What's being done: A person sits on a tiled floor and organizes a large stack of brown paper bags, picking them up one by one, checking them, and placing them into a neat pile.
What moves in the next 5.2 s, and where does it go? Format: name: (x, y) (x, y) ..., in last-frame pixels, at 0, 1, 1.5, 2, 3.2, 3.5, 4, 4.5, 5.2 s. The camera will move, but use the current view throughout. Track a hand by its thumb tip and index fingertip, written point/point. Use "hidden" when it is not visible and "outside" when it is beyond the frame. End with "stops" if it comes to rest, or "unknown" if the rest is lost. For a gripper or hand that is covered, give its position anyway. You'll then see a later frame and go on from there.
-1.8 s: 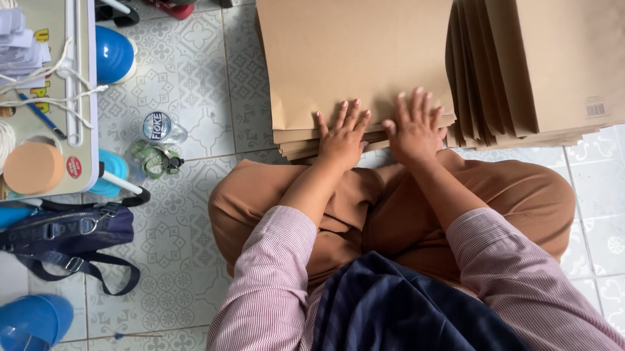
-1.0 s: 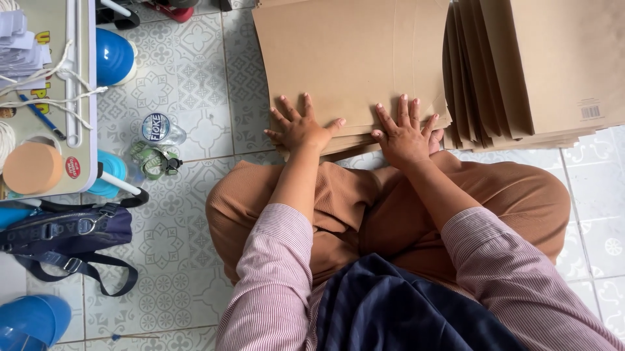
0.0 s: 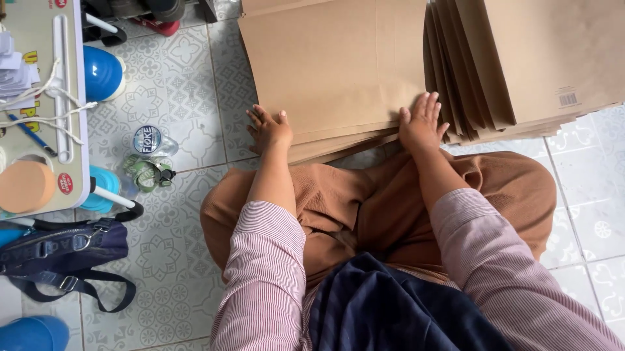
brown paper bag with barcode: (337, 71) (339, 57) (355, 32) (338, 72) (337, 61) (336, 62) (339, 61) (340, 60) (342, 52)
left hand: (281, 112)/(256, 106) (274, 109)/(251, 78) (235, 67)/(229, 51) (232, 96)/(241, 82) (271, 115)/(262, 104) (268, 111)/(255, 102) (262, 93)/(261, 97) (257, 100)/(256, 106) (265, 108)/(263, 115)
right hand: (404, 107)/(426, 94) (403, 74)/(418, 51) (449, 31)/(453, 29) (430, 65)/(427, 62) (421, 86)/(422, 88) (417, 86)/(424, 83) (429, 72)/(425, 82) (428, 76)/(429, 88) (424, 80)/(429, 89)

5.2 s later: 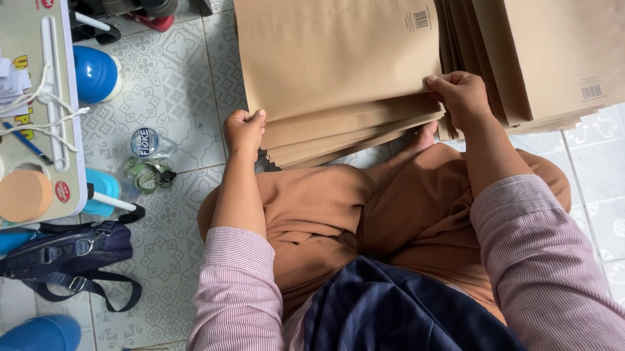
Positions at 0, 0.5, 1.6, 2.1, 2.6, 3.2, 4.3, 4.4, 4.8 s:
brown paper bag with barcode: (338, 51) (336, 54) (335, 58) (336, 56) (337, 54) (334, 55) (332, 57) (334, 61) (338, 66)
left hand: (260, 111)/(258, 119) (262, 115)/(255, 120) (268, 118)/(253, 108) (297, 106)/(300, 99) (332, 107)/(335, 83) (347, 104)/(332, 83) (325, 113)/(314, 93) (336, 116)/(329, 94) (344, 123)/(334, 99)
right hand: (432, 77)/(438, 86) (422, 94)/(429, 100) (421, 96)/(432, 97) (405, 92)/(399, 82) (372, 100)/(370, 80) (352, 105)/(356, 83) (427, 91)/(429, 66) (398, 89)/(394, 71) (322, 81)/(329, 63)

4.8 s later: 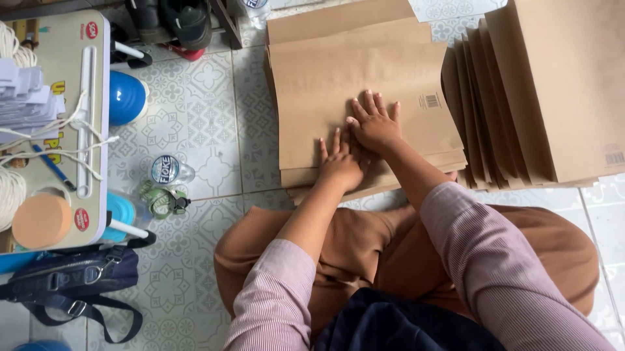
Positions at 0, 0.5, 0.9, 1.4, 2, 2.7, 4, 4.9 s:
brown paper bag with barcode: (363, 105) (361, 113) (357, 112) (352, 114) (353, 129) (363, 109) (350, 134) (581, 63)
left hand: (366, 160)/(357, 136) (364, 163)/(356, 141) (335, 91)/(335, 75) (339, 88)/(336, 70) (330, 110)/(302, 98) (367, 172)/(363, 138) (321, 163)/(288, 152) (507, 120)/(465, 97)
right hand: (347, 118)/(354, 101) (340, 88)/(347, 67) (350, 86)/(349, 69) (336, 89)/(344, 70) (396, 94)/(413, 76) (372, 165)/(371, 133) (377, 152)/(372, 138) outside

